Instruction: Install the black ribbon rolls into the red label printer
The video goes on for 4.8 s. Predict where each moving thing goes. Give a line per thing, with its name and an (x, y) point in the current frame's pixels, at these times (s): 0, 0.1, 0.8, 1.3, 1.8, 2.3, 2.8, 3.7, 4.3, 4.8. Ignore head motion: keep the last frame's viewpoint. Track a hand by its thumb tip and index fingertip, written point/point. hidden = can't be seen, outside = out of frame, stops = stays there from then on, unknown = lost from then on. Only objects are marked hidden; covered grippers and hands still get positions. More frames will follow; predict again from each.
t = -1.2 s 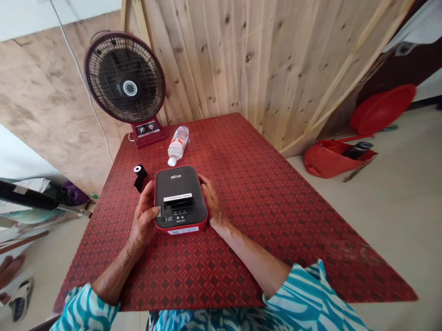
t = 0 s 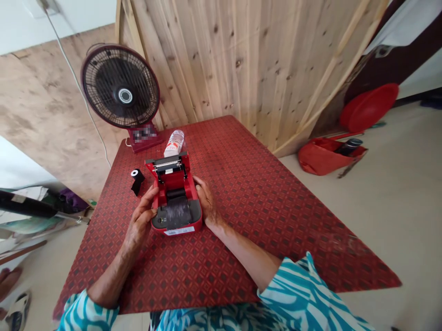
black ribbon roll: (176, 196) (176, 196) (181, 195) (133, 173) (144, 184) stops
black ribbon roll: (137, 178) (137, 178) (137, 178) (137, 178) (137, 178) (137, 178) (113, 183) (175, 193) (179, 197) (179, 199)

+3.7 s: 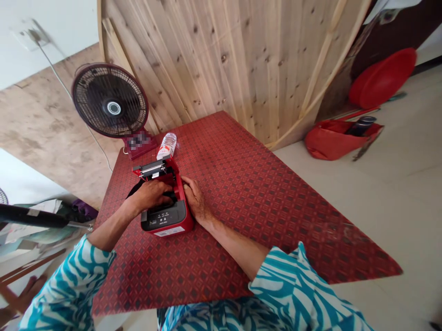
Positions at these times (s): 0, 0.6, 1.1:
left hand: (169, 200)/(174, 198) (163, 208)/(167, 208) (164, 223)/(169, 221)

